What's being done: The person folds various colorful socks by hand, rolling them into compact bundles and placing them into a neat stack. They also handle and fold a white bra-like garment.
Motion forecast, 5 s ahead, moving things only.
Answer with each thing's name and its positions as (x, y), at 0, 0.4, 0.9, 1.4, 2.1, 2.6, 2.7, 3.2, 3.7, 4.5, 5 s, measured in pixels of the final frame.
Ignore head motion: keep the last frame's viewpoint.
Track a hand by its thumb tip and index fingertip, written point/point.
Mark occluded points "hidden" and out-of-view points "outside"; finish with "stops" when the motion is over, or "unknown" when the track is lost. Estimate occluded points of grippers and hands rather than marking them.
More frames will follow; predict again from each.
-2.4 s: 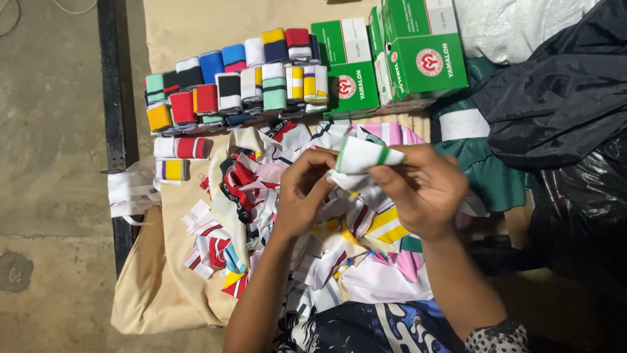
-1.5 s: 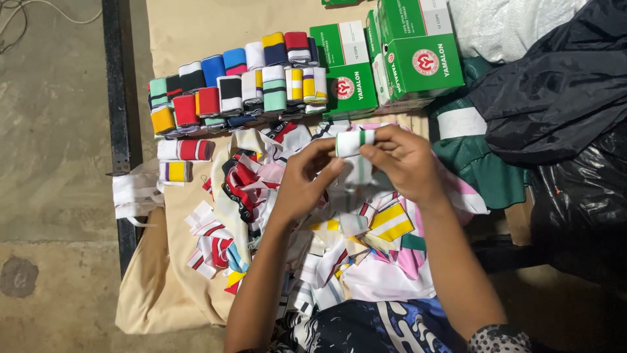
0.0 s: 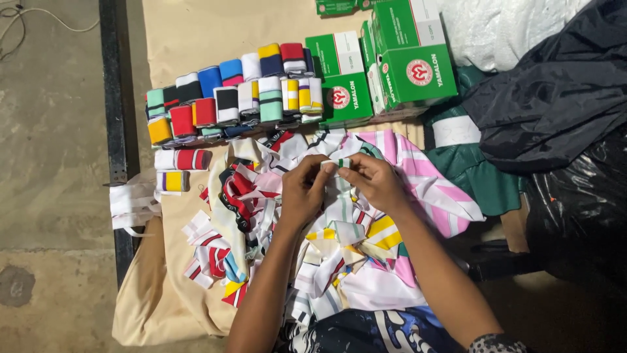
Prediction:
left hand: (330, 165)/(331, 163) (333, 170)/(329, 164) (325, 166)/(333, 160) (336, 171)/(334, 166) (332, 168)/(330, 161) (320, 166)/(335, 162) (333, 173)/(335, 165) (333, 163)/(335, 163) (330, 165)/(331, 159) (332, 170)/(330, 156) (338, 170)/(331, 143)
right hand: (345, 172)/(341, 171) (343, 167)/(339, 161) (352, 165)/(343, 161) (346, 165)/(344, 153) (343, 168)/(340, 161) (358, 165)/(345, 158) (351, 163)/(343, 158) (346, 166)/(341, 160) (347, 168)/(342, 160) (347, 166)/(344, 157) (346, 166)/(340, 165)

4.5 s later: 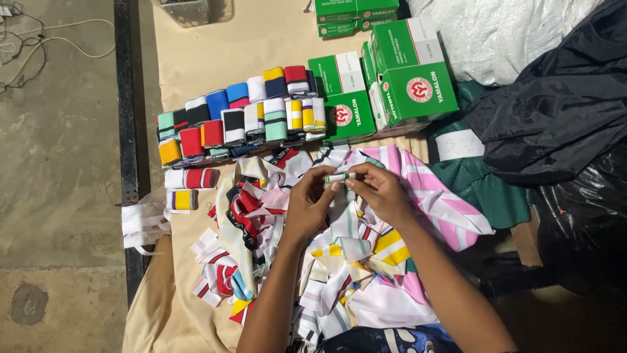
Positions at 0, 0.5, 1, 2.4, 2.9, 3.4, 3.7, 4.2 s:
left hand: (335, 186)/(333, 172) (340, 186)/(333, 159) (337, 177)/(339, 174) (325, 174)/(332, 170) (327, 179)/(333, 174) (327, 181)/(333, 174) (335, 186)/(330, 173) (334, 183)/(332, 177)
right hand: (349, 181)/(347, 173) (348, 182)/(343, 180) (354, 179)/(344, 177) (338, 191)/(340, 159) (346, 182)/(340, 176) (350, 177)/(344, 173) (350, 182)/(343, 175) (348, 183)/(344, 177)

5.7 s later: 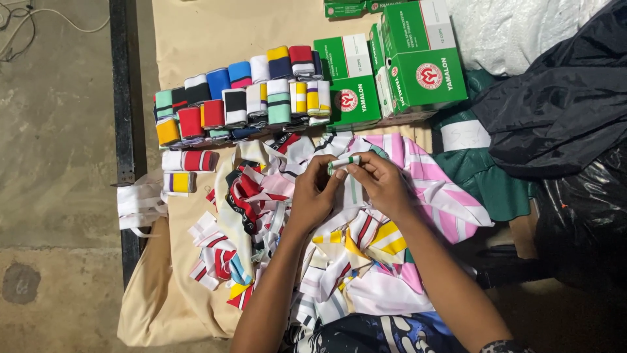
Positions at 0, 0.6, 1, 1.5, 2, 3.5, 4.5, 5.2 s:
white fabric band with green stripes: (343, 164) (345, 171) (342, 171) (345, 165) (346, 169) (254, 169) (201, 183) (202, 182)
left hand: (341, 170)/(339, 164) (331, 184)/(338, 169) (356, 173)/(339, 150) (339, 168)/(336, 166) (332, 169)/(335, 163) (299, 204)/(285, 185) (207, 202)/(198, 195) (206, 202)/(196, 193)
right hand: (350, 166)/(345, 162) (365, 169)/(354, 155) (347, 171)/(346, 150) (349, 169)/(351, 146) (357, 174)/(348, 160) (265, 170)/(271, 152) (215, 181)/(210, 175) (222, 186)/(219, 183)

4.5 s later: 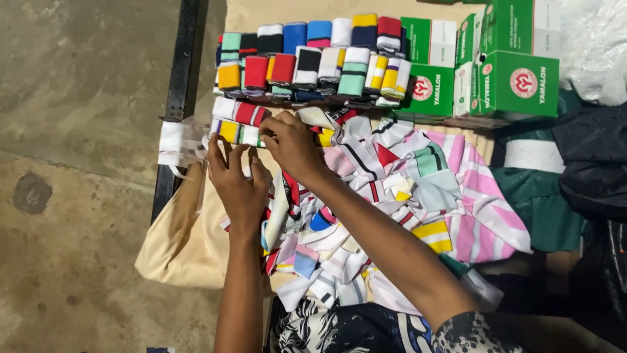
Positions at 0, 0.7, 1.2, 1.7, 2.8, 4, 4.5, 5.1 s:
pile of colorful fabric strips: (338, 209) (338, 209) (338, 209) (344, 213) (360, 202) (352, 203) stops
thread snips with white wrapped handle: hidden hidden hidden hidden hidden (422, 163) (458, 146) (533, 74)
left hand: (253, 157)/(247, 147) (252, 157)/(246, 145) (253, 158)/(238, 142) (326, 180)/(318, 143) (339, 230)/(321, 213) (412, 233)/(412, 203) (416, 217)/(411, 197) (416, 214)/(406, 195)
right hand: (264, 139)/(260, 131) (269, 145)/(266, 141) (268, 145)/(266, 136) (350, 175)/(354, 172) (412, 248)/(421, 219) (416, 166)/(421, 153) (445, 148)/(459, 144) (525, 71)/(538, 55)

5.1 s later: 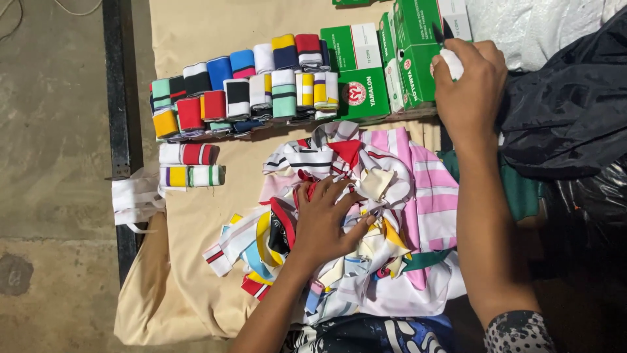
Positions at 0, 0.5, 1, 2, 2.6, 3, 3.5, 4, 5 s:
long white fabric strip: hidden hidden (363, 197) (421, 181) (234, 202) (76, 273) (32, 211) (121, 193) hidden
left hand: (371, 218)/(361, 200) (364, 217)/(355, 206) (348, 203)/(345, 207) (352, 214)/(353, 221) (78, 242)/(104, 224) unknown
right hand: (440, 58)/(447, 41) (445, 99)/(440, 93) (392, 197)/(378, 193) (466, 162)/(451, 146) (433, 201)/(432, 195) (315, 271)/(323, 263) (90, 202)/(91, 203) (137, 160)/(148, 160) (378, 186)/(367, 181)

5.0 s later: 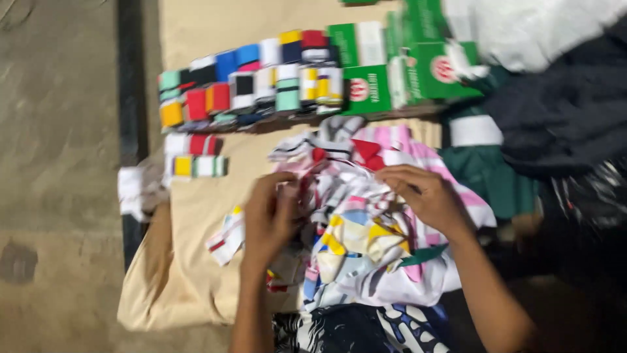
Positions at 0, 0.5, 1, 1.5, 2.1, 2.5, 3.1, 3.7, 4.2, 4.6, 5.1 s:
long white fabric strip: hidden (384, 188) (450, 172) (526, 129) (99, 210) (93, 193) (145, 170) hidden hidden hidden hidden
long white fabric strip: hidden hidden hidden hidden hidden hidden hidden (370, 186) (441, 189) (458, 150) (101, 62)
left hand: (289, 195)/(295, 179) (367, 192)/(367, 187) (390, 222)/(372, 223) (318, 192)/(327, 195) (11, 209)/(24, 197) (41, 198)/(52, 184) (146, 176)/(153, 170) (356, 195)/(353, 181) (368, 205)/(367, 197) (366, 219)/(361, 179) outside/(36, 191)
right hand: (388, 184)/(377, 179) (397, 193)/(390, 187) (502, 155)/(491, 153) outside (184, 184)/(171, 178) (107, 172)/(103, 174) (188, 146)/(169, 139) (382, 192)/(374, 188) (506, 169)/(506, 154) outside (322, 75)/(325, 39)

